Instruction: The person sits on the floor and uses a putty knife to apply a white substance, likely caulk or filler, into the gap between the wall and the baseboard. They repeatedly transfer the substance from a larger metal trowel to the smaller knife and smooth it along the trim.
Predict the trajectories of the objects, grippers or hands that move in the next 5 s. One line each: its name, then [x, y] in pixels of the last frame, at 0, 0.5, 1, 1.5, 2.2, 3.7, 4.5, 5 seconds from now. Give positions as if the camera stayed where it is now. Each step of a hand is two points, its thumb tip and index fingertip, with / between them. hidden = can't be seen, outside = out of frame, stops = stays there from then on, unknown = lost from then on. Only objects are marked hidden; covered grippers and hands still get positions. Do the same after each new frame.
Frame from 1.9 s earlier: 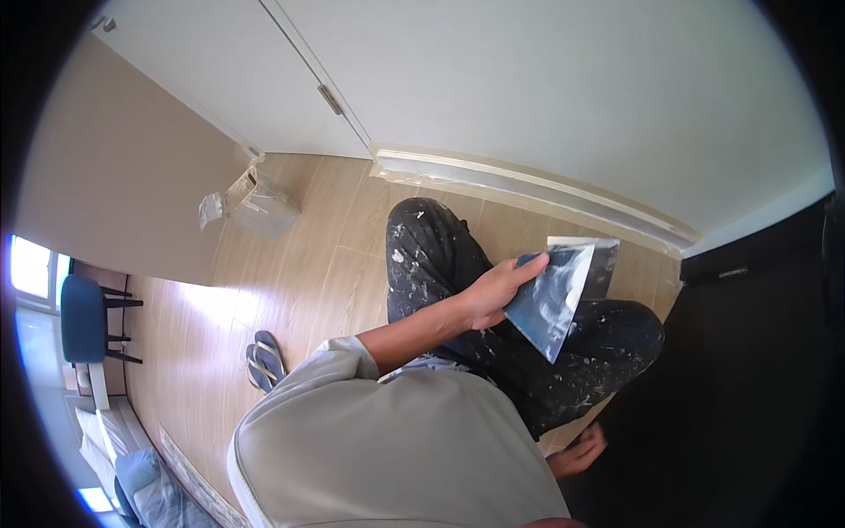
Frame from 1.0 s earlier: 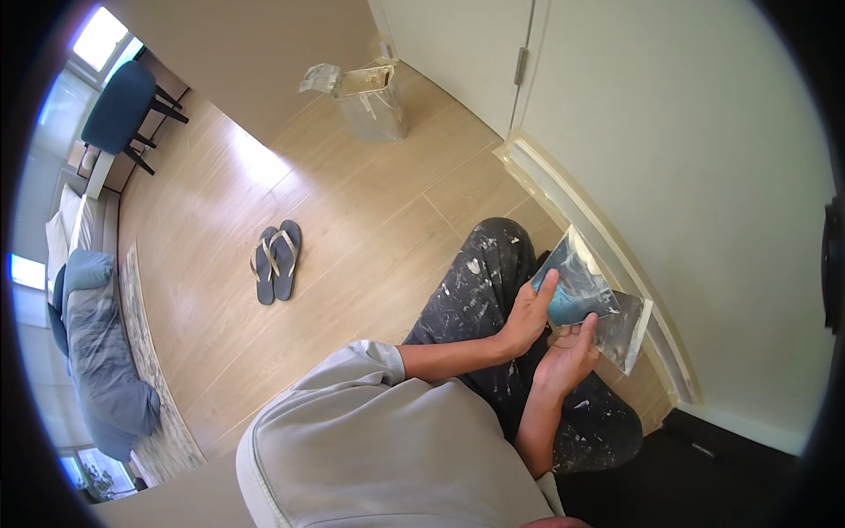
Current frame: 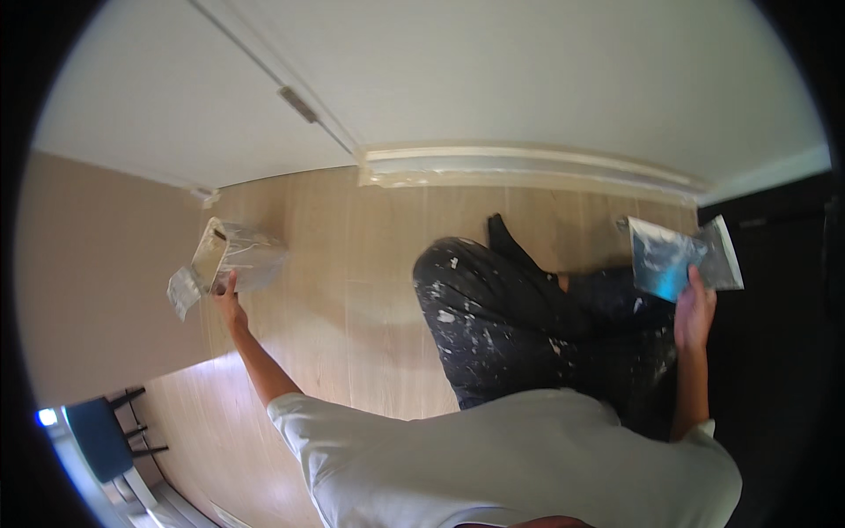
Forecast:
blue steel scraper blade: [663, 260] [664, 266] [648, 286] [604, 298] [485, 313] [565, 268] [557, 273] [548, 285]
dark grey scraper blade: [718, 255] [721, 264] [704, 276] [664, 266] [634, 228] [656, 267] [639, 272] [614, 275]
open metal tin of filler: [238, 259] [247, 258] [316, 292] [364, 324] stops
wooden stir stick: [219, 235] [224, 220] [293, 245] [343, 274] [379, 287] stops
left hand: [237, 273]/[220, 268] [255, 276]/[230, 272] [325, 316]/[296, 306] [384, 358]/[357, 353] [460, 327]/[461, 301] [535, 242]/[550, 245] [532, 250]/[543, 251] [520, 262]/[533, 262]
right hand: [696, 271]/[693, 258] [697, 274]/[698, 266] [680, 295]/[678, 282] [638, 293]/[639, 284] [624, 261]/[609, 249] [648, 294]/[651, 264] [640, 291]/[629, 279] [619, 294]/[609, 289]

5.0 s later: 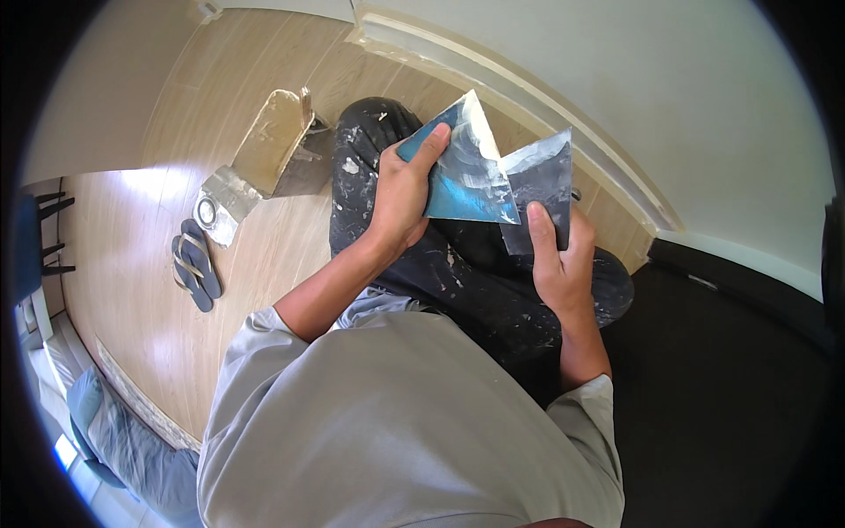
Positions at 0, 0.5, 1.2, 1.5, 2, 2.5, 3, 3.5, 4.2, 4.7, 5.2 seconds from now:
blue steel scraper blade: [465, 168] [465, 170] [466, 171] [471, 176] [432, 137] [455, 145] [439, 121] [512, 135] [434, 156] [353, 112] [274, 120]
dark grey scraper blade: [539, 189] [531, 194] [531, 203] [531, 212] [569, 167] [561, 191] [557, 183] [557, 204] [532, 102] [447, 138] [401, 113]
left hand: [445, 128]/[461, 140] [446, 131]/[461, 145] [459, 131]/[467, 151] [471, 138]/[473, 157] [397, 91]/[427, 100] [422, 108]/[446, 113] [403, 83]/[437, 89] [499, 93]/[510, 110] [483, 167]/[464, 174] [332, 99]/[357, 100] [219, 147]/[241, 122]
right hand: [535, 209]/[528, 203] [529, 209]/[526, 206] [531, 216]/[525, 211] [530, 222]/[524, 216] [579, 178]/[566, 175] [555, 211]/[549, 191] [576, 184]/[558, 163] [522, 189]/[518, 194] [553, 107]/[561, 93] [470, 139]/[482, 108] [409, 105]/[412, 86]

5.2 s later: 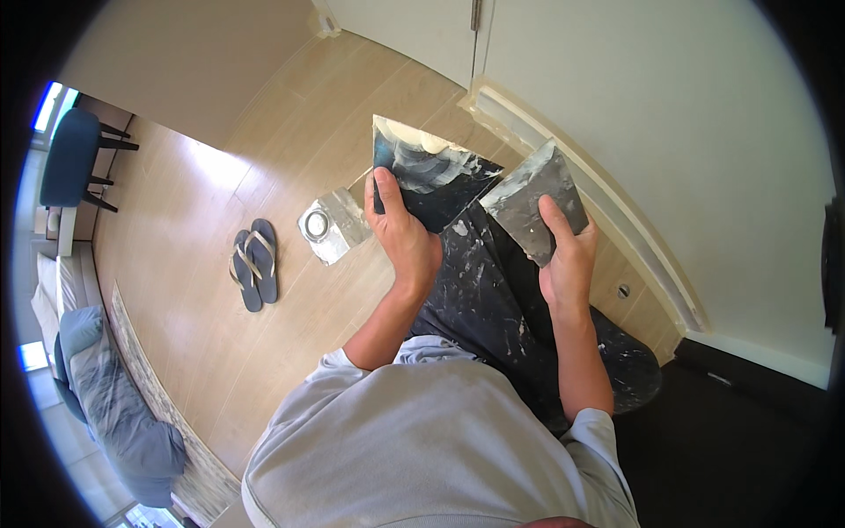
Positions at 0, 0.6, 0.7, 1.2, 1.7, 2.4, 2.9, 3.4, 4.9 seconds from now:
blue steel scraper blade: [429, 169] [448, 184] [448, 187] [444, 225] [414, 217] [394, 206] [416, 262] [390, 211] [299, 165]
dark grey scraper blade: [536, 201] [513, 198] [512, 200] [491, 189] [487, 172] [453, 196] [391, 176] [385, 137] [302, 121]
wooden stir stick: [436, 162] [436, 162] [436, 162] [436, 162] [436, 162] [436, 162] [436, 162] hidden [424, 184]
left hand: [376, 173]/[392, 157] [425, 190]/[438, 184] [429, 190]/[441, 188] [437, 210]/[441, 218] [371, 210]/[397, 202] [364, 211]/[384, 199] [384, 265]/[407, 254] [340, 209]/[367, 191] [261, 155]/[283, 152]
right hand: [548, 198]/[547, 180] [520, 195]/[522, 185] [518, 196]/[519, 188] [498, 185]/[499, 172] [515, 173]/[500, 160] [493, 209]/[461, 186] [404, 173]/[402, 169] [405, 140]/[405, 144] [444, 165]/[465, 157]

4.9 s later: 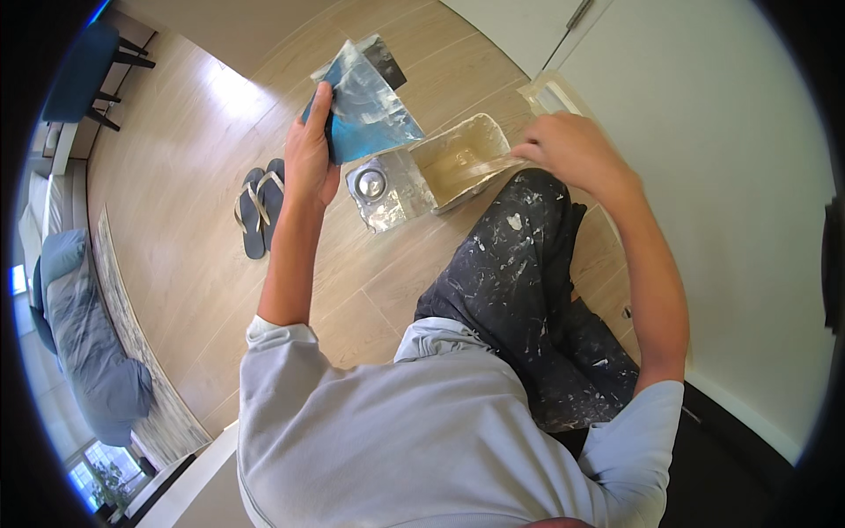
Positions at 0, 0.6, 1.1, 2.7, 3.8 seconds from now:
blue steel scraper blade: [362, 110] [402, 104] [442, 111] [413, 97] [529, 88]
dark grey scraper blade: [379, 62] [376, 58] [429, 60] [469, 83] [660, 217]
wooden stir stick: [491, 166] [566, 154] [559, 145] [506, 155] [506, 155]
left hand: [322, 87]/[344, 90] [390, 68]/[396, 88] [433, 70]/[438, 94] [404, 63]/[437, 83] [474, 47]/[497, 50]
right hand: [521, 154]/[540, 152] [681, 182]/[679, 192] [663, 217]/[660, 206] [538, 79]/[528, 103] [696, 225]/[674, 194]

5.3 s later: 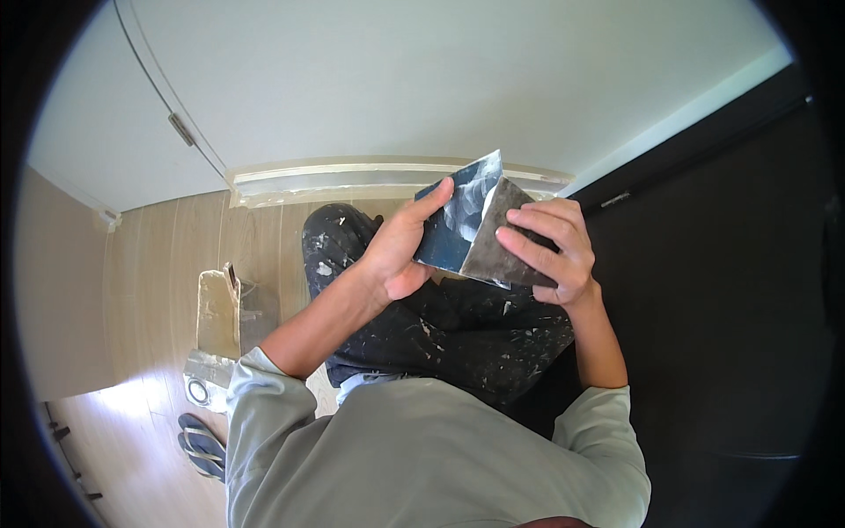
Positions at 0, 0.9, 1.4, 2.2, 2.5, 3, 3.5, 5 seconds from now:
blue steel scraper blade: [458, 211] [434, 235] [415, 211] [441, 206] [326, 212] [295, 218] stops
dark grey scraper blade: [510, 238] [500, 210] [542, 229] [523, 210] [521, 210] [522, 198] [523, 197] [448, 202]
left hand: [443, 180]/[476, 193] [416, 203]/[437, 208] [392, 214]/[390, 205] [437, 221]/[432, 195] [305, 197]/[321, 193] [285, 206]/[302, 198] stops
right hand: [521, 272]/[503, 234] [511, 233]/[503, 203] [575, 226]/[552, 220] [552, 214]/[532, 206] [520, 214]/[517, 208] [515, 205]/[517, 203] [516, 204]/[523, 198] [441, 211]/[444, 206]

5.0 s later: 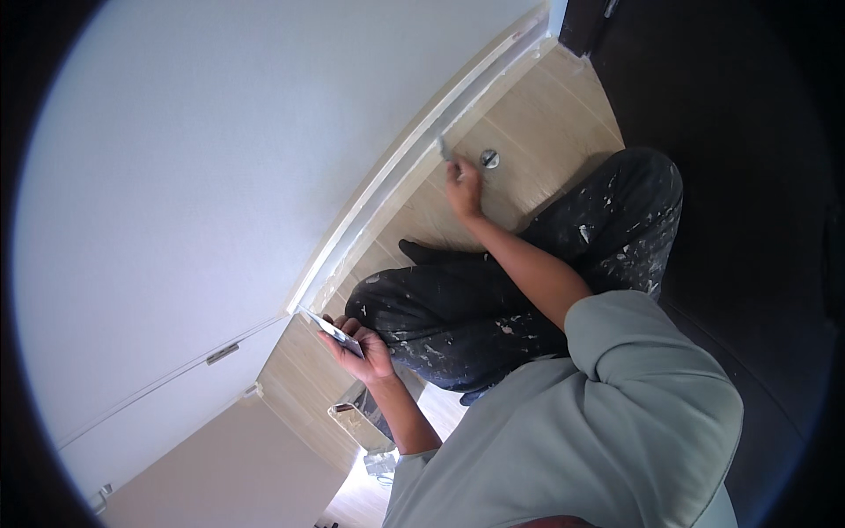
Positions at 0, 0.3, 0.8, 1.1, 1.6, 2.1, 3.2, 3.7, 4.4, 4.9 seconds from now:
blue steel scraper blade: [337, 334] [333, 332] [331, 332] [331, 332] [332, 333] [332, 333] [404, 276] [401, 292] [392, 338] [351, 287]
dark grey scraper blade: [446, 150] [511, 88] [520, 59] [511, 63] [521, 64] [485, 86] [432, 275] [420, 185] [448, 302] [499, 114]
left hand: [320, 336]/[323, 315] [321, 335]/[323, 315] [320, 336]/[322, 316] [319, 335]/[323, 317] [321, 337]/[322, 318] [317, 336]/[321, 315] [357, 273]/[384, 254] [341, 291]/[374, 260] [390, 330]/[376, 326] [314, 302]/[326, 273]
right hand: [448, 166]/[448, 157] [509, 97]/[512, 92] [519, 71]/[521, 62] [502, 74]/[510, 62] [522, 76]/[522, 65] [478, 100]/[483, 83] [454, 284]/[423, 274] [463, 184]/[414, 177] [445, 261]/[430, 290] [519, 110]/[497, 104]

